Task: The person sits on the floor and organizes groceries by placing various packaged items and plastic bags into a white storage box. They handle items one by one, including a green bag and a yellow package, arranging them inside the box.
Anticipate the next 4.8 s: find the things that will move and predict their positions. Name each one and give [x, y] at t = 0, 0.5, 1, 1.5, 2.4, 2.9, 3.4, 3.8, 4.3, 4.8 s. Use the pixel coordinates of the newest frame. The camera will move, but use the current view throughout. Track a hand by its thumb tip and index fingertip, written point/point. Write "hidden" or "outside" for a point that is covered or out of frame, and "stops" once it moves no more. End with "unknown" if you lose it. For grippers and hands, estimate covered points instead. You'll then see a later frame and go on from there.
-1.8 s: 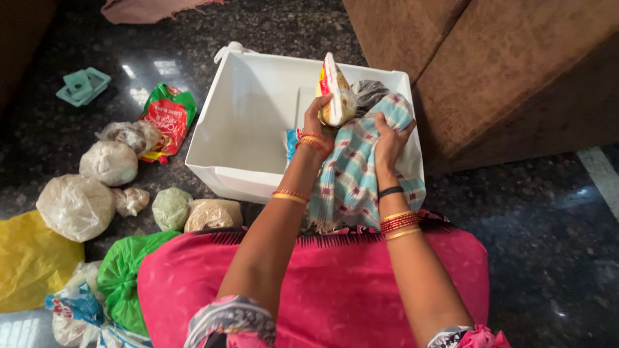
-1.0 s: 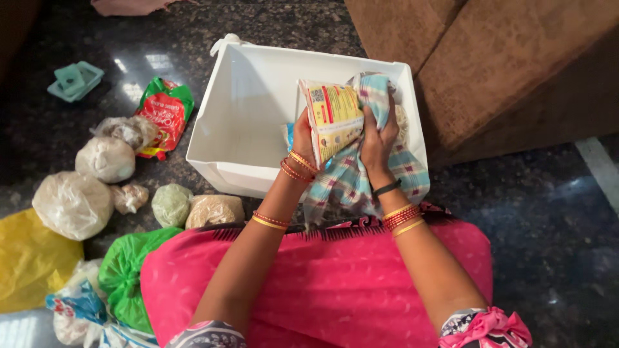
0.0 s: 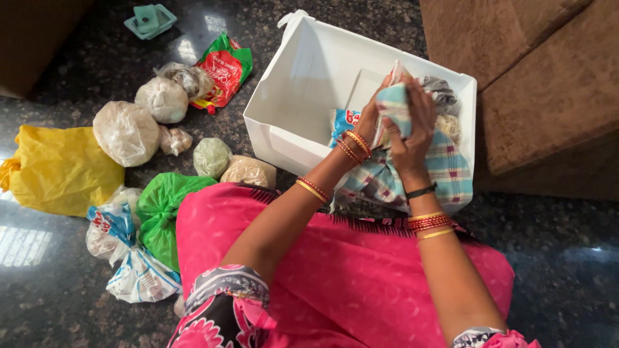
yellow food packet: [389, 97] [386, 107] [388, 111] [396, 103] [403, 119] [380, 101] [363, 95] [364, 93] [366, 89] [368, 85]
blue checkered cloth: [411, 155] [402, 153] [412, 161] [399, 165] [411, 165] [405, 163] [421, 151] [412, 148] [419, 153] [405, 144]
left hand: [379, 85]/[397, 71] [384, 81]/[405, 93] [376, 88]/[396, 82] [368, 82]/[391, 78] [406, 114]/[370, 105] [400, 122]/[344, 79] [395, 112]/[354, 79] [387, 100]/[367, 76] [399, 122]/[395, 88] [394, 96]/[357, 70]
right hand: [385, 115]/[405, 84] [403, 115]/[418, 91] [414, 105]/[433, 84] [436, 98]/[431, 89] [443, 108]/[437, 99] [416, 91]/[433, 76] [384, 110]/[394, 86] [369, 130]/[365, 110] [386, 93]/[401, 74] [430, 81]/[423, 81]

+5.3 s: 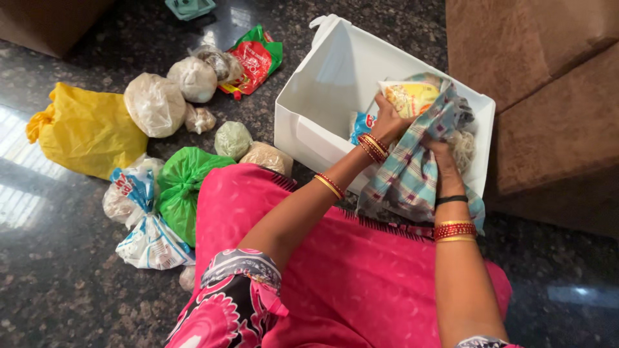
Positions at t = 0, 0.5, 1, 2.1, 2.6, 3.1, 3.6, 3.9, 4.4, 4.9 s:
yellow food packet: [410, 99] [419, 112] [423, 127] [429, 103] [386, 95] [390, 96] [398, 103] [402, 105] [433, 118] [436, 116]
blue checkered cloth: [416, 164] [429, 153] [436, 153] [431, 150] [425, 141] [416, 151] [417, 157] [418, 155] [408, 183] [406, 181]
left hand: [424, 113]/[392, 93] [430, 127]/[423, 87] [430, 124]/[425, 99] [430, 122]/[419, 110] [400, 106]/[387, 94] [380, 98]/[397, 112] [404, 114]/[390, 115] [413, 118]/[392, 112] [426, 112]/[412, 104] [440, 145]/[452, 103]
right hand: [427, 135]/[423, 132] [423, 134]/[439, 119] [437, 138]/[441, 131] [454, 132]/[450, 132] [410, 131]/[444, 107] [426, 120]/[455, 103] [433, 121]/[460, 111] [442, 119]/[463, 113] [477, 131]/[456, 111] [460, 124]/[449, 113]

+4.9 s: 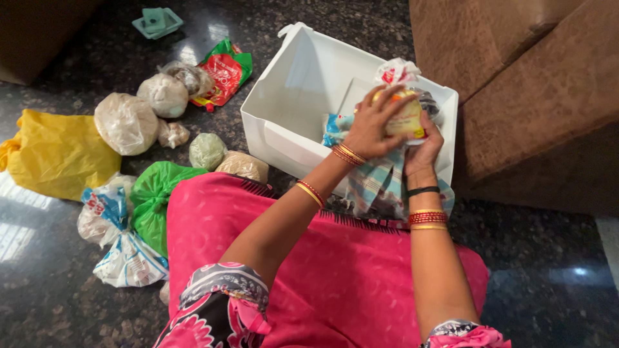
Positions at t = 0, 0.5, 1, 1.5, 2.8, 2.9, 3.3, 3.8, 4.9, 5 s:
yellow food packet: [402, 110] [394, 115] [383, 116] [391, 128] [391, 101] [384, 100] [370, 106] [375, 109] [380, 117] [374, 110]
blue checkered cloth: [383, 176] [394, 167] [385, 169] [385, 171] [402, 165] [406, 158] [387, 157] [389, 168] [394, 181] [395, 177]
left hand: [408, 137]/[413, 95] [402, 141]/[379, 84] [384, 130]/[381, 100] [382, 139]/[395, 111] [398, 124]/[374, 82] [392, 121]/[364, 85] [379, 120]/[362, 95] [381, 128]/[361, 100] [377, 130]/[360, 105] [375, 125]/[355, 101]
right hand: [426, 116]/[416, 106] [416, 122]/[430, 110] [396, 113]/[404, 93] [404, 107]/[412, 91] [430, 120]/[423, 114] [431, 119]/[431, 113] [391, 109]/[400, 98] [399, 118]/[399, 115] [408, 126]/[419, 118] [404, 130]/[412, 118]

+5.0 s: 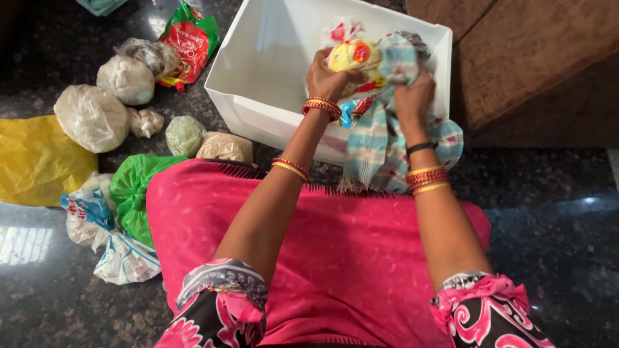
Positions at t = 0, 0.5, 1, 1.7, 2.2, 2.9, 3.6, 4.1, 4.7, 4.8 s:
yellow food packet: [354, 60] [347, 61] [349, 71] [349, 75] stops
blue checkered cloth: [389, 130] [392, 116] [394, 115] [387, 117] [381, 122] [388, 122] [390, 124] [389, 128] stops
green plastic bag: [133, 193] [133, 193] [133, 193] [133, 193] [133, 193] [133, 193] [141, 198] [119, 148] [276, 64] [311, 75]
left hand: [359, 77]/[333, 53] [351, 77]/[328, 49] [349, 85]/[338, 55] [358, 87]/[331, 64] [346, 95]/[321, 68] [265, 60]/[268, 50] [151, 198]/[157, 175] [81, 109]/[78, 110] outside [288, 1]/outside
right hand: [392, 76]/[399, 61] [418, 78]/[425, 76] [431, 67]/[434, 74] [405, 65]/[418, 72] [390, 79]/[400, 73] [393, 80]/[400, 77] [391, 76]/[400, 73] [392, 81]/[400, 77] [390, 85]/[404, 71] [389, 82]/[399, 66]

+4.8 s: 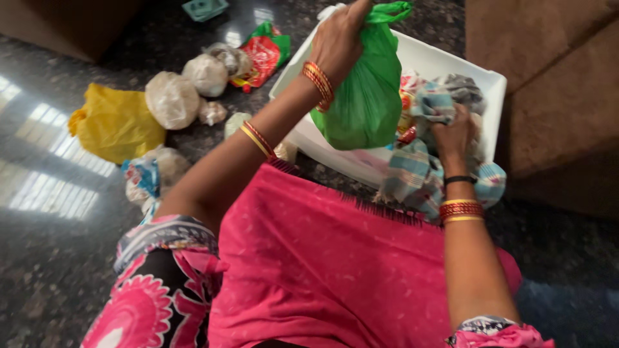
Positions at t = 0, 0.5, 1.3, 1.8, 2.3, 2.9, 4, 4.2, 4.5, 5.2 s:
blue checkered cloth: [424, 160] [425, 180] [433, 167] [384, 107] [398, 107] [411, 181] [435, 101] [440, 97] [438, 98] [440, 112]
green plastic bag: [362, 95] [398, 109] [403, 110] [409, 83] [357, 98] [404, 110] [398, 111] [407, 127] [405, 125] [407, 118]
left hand: [355, 28]/[365, 7] [345, 60]/[353, 65] [395, 88]/[393, 74] [366, 79]/[375, 76] [357, 65]/[369, 67] [379, 62]/[385, 67] [394, 95]/[402, 93] [395, 100]/[400, 102] [388, 102]/[394, 106] [386, 96]/[390, 99]
right hand: [434, 116]/[448, 102] [455, 107]/[436, 104] [469, 106]/[453, 102] [372, 119]/[372, 90] [367, 119]/[373, 90] [449, 104]/[431, 100] [417, 128]/[430, 101] [429, 98]/[438, 85] [421, 94]/[425, 87] [426, 101]/[429, 85]

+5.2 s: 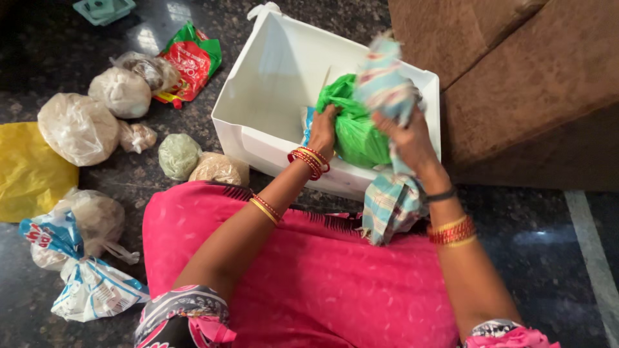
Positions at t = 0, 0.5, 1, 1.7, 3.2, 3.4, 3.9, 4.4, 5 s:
blue checkered cloth: [393, 126] [399, 133] [401, 155] [399, 175] [413, 195] stops
green plastic bag: [358, 130] [364, 136] [368, 131] [363, 140] [370, 143] [371, 144] [364, 140] [365, 131] [371, 127]
left hand: [335, 107]/[337, 109] [335, 114]/[337, 117] [336, 112]/[337, 116] [354, 121]/[351, 108] [373, 131]/[360, 101] [381, 134]/[368, 100] [369, 125]/[363, 95] [379, 137]/[382, 117] [381, 99]/[374, 90]
right hand: [379, 118]/[380, 100] [392, 80]/[387, 91] [398, 85]/[392, 79] [371, 97]/[371, 96] [375, 120]/[380, 114] [387, 114]/[389, 114] [375, 120]/[383, 109] [424, 94]/[418, 98] [371, 126]/[380, 121]

